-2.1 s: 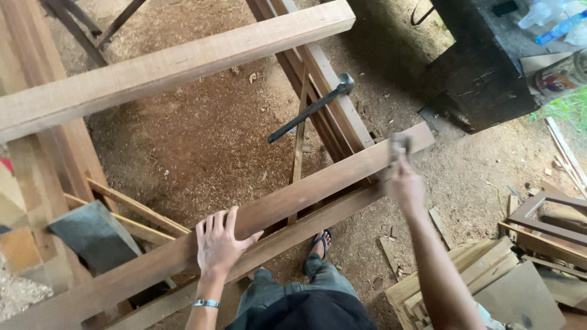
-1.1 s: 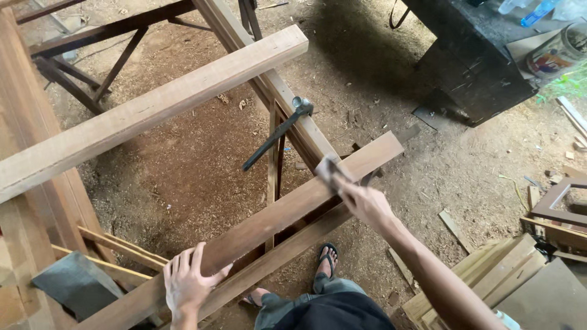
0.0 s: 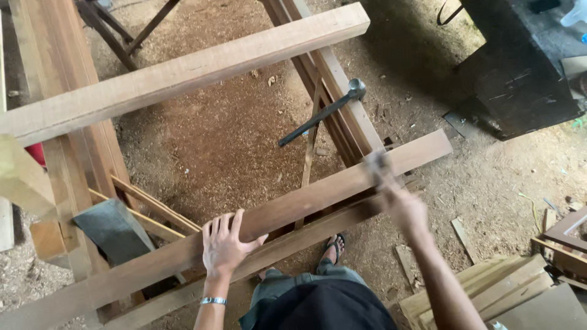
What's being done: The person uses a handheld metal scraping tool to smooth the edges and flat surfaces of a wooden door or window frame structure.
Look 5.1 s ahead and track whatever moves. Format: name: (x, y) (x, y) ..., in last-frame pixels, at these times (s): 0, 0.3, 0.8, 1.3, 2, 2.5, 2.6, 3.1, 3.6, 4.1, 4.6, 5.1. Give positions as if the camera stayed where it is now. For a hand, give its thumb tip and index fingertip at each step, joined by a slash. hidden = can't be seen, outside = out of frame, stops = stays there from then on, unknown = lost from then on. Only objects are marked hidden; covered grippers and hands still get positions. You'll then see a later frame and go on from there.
metal scraper with wide blade and handle: (379, 170) (307, 207) (315, 209) (311, 207) (269, 220) (271, 217) (275, 217) (313, 207) (318, 208) (285, 221) (255, 236) (245, 242)
left hand: (264, 239)/(238, 213) (264, 242)/(236, 214) (259, 242)/(233, 214) (260, 245)/(232, 217) (259, 242)/(249, 223) (288, 256)/(267, 227) (291, 256)/(272, 225) (308, 240)/(296, 216) (320, 246)/(300, 221) (310, 256)/(289, 227) (297, 258)/(269, 234) (288, 260)/(261, 241)
right hand: (382, 187)/(382, 179) (328, 220)/(323, 203) (341, 217)/(332, 197) (326, 218)/(322, 203) (277, 251)/(272, 217) (283, 265)/(293, 224) (292, 266)/(292, 227) (363, 156)/(358, 141) (356, 157)/(353, 158) (355, 160)/(354, 162) stops

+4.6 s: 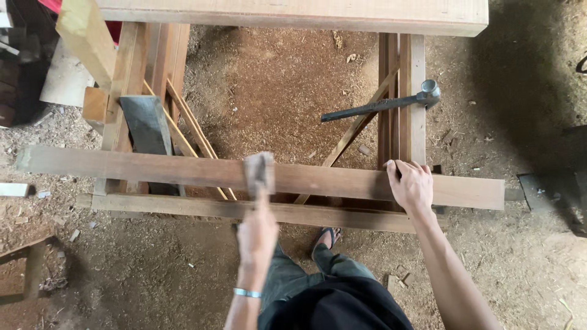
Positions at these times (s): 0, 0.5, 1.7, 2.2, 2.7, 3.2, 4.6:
metal scraper with wide blade and handle: (260, 177) (250, 177) (280, 187) (248, 175) (247, 172) (265, 176) (255, 179)
left hand: (285, 216)/(273, 182) (276, 212)/(263, 183) (292, 230)/(288, 196) (277, 215)/(266, 185) (276, 200)/(273, 188) (280, 214)/(271, 182) (249, 218)/(244, 182)
right hand: (390, 161)/(388, 165) (390, 162)/(388, 166) (389, 161)/(390, 170) (388, 160)/(391, 171) (387, 161)/(390, 170) (355, 163)/(360, 164) (340, 163)/(344, 169)

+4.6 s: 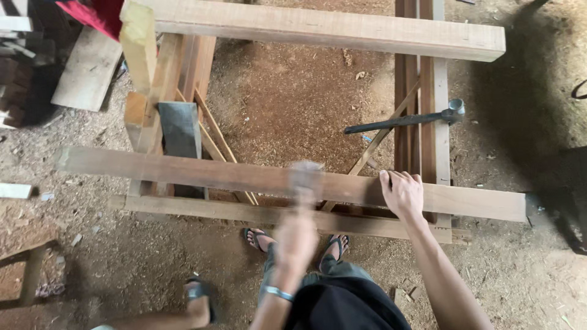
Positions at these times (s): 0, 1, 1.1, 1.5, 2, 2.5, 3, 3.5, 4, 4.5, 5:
metal scraper with wide blade and handle: (305, 184) (340, 191) (316, 187) (338, 196) (355, 195) (326, 195) (327, 198) (335, 195) (273, 172) (281, 174) (279, 171)
left hand: (299, 223)/(295, 187) (313, 204)/(314, 210) (301, 204)/(305, 212) (312, 226)/(313, 190) (328, 212)/(322, 209) (303, 220)/(300, 190) (300, 226)/(302, 193) (310, 226)/(317, 191) (281, 203)/(275, 177) (285, 202)/(281, 178) (287, 202)/(281, 175)
right hand: (383, 171)/(384, 178) (383, 172)/(384, 177) (383, 172)/(385, 179) (383, 172)/(384, 179) (387, 172)/(387, 181) (386, 174)/(387, 182) (385, 172)/(386, 177) (387, 173)/(388, 178) (362, 264)/(356, 252) (289, 267)/(297, 255) (364, 162)/(374, 180)

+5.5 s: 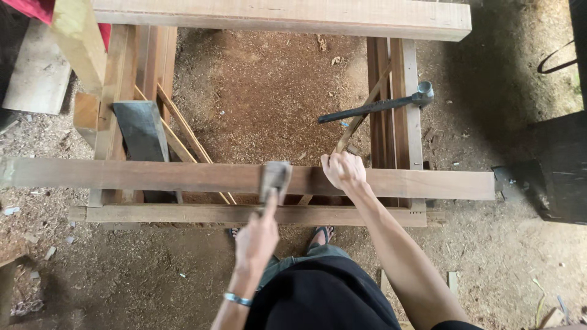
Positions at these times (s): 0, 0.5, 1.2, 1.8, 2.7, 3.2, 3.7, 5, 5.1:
metal scraper with wide blade and handle: (273, 185) (257, 182) (157, 180) (246, 188) (235, 177) (197, 175) (140, 178) (212, 187) (224, 192)
left hand: (265, 216)/(263, 188) (251, 219)/(244, 186) (182, 201)/(177, 204) (223, 220)/(214, 192) (241, 219)/(227, 185) (212, 208)/(209, 198) (169, 212)/(157, 188) (197, 219)/(194, 188) (202, 219)/(202, 200)
right hand: (325, 155)/(334, 168) (320, 156)/(329, 170) (316, 159)/(327, 170) (317, 158)/(330, 171) (319, 159)/(329, 171) (320, 165)/(328, 170) (321, 156)/(333, 169) (292, 207)/(301, 181) (299, 211)/(309, 184)

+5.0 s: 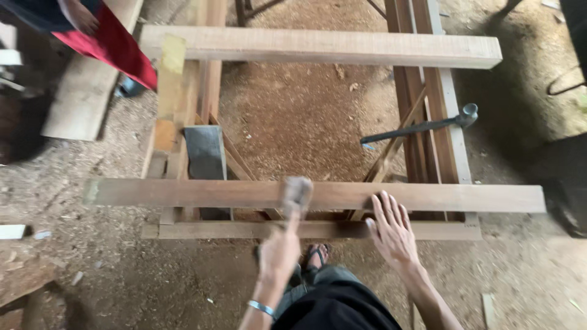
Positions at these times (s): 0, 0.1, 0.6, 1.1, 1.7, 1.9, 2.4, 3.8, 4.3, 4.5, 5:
metal scraper with wide blade and handle: (295, 199) (304, 205) (254, 197) (184, 190) (125, 182) (128, 182) (137, 181) (138, 194) (106, 168) (132, 192) (119, 189)
left hand: (280, 230)/(279, 200) (285, 229)/(283, 212) (258, 233)/(249, 202) (215, 223)/(196, 195) (162, 211)/(148, 199) (144, 205)/(134, 190) (129, 209)/(123, 187) (147, 216)/(131, 195) (142, 211)/(123, 187) (146, 217)/(126, 192) (142, 218)/(119, 184)
right hand: (369, 220)/(377, 195) (377, 224)/(387, 198) (352, 213)/(359, 190) (344, 174)/(350, 181) (347, 173)/(358, 183) (351, 176)/(361, 185) (355, 177)/(365, 181) (355, 172)/(366, 180) (354, 169)/(367, 180) (355, 170)/(363, 174) (354, 173)/(366, 180)

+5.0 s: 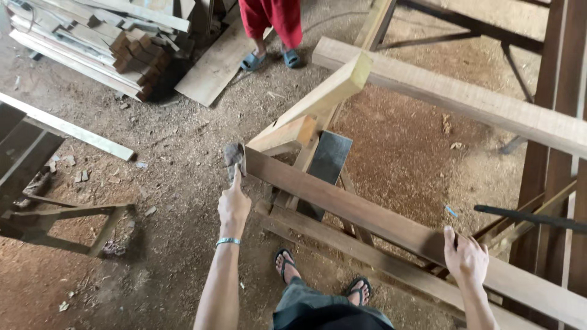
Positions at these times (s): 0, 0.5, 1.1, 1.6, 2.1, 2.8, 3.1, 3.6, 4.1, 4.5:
metal scraper with wide blade and handle: (236, 162) (251, 157) (347, 217) (351, 223) (388, 227) (381, 224) (316, 179) (322, 195) (391, 235) (406, 246)
left hand: (243, 193)/(237, 158) (259, 198)/(258, 168) (311, 234)/(312, 211) (318, 231)/(311, 217) (349, 240)/(354, 223) (348, 244)/(363, 211) (323, 220)/(323, 188) (319, 235)/(323, 201) (362, 259)/(366, 229) (372, 272)/(380, 234)
right hand: (449, 228)/(456, 240) (446, 226)/(453, 239) (443, 228)/(449, 237) (442, 228)/(446, 238) (445, 227)/(447, 234) (442, 223)/(440, 238) (440, 225)/(437, 242) (433, 225)/(435, 246) (434, 227)/(435, 243) (429, 229)/(431, 238)

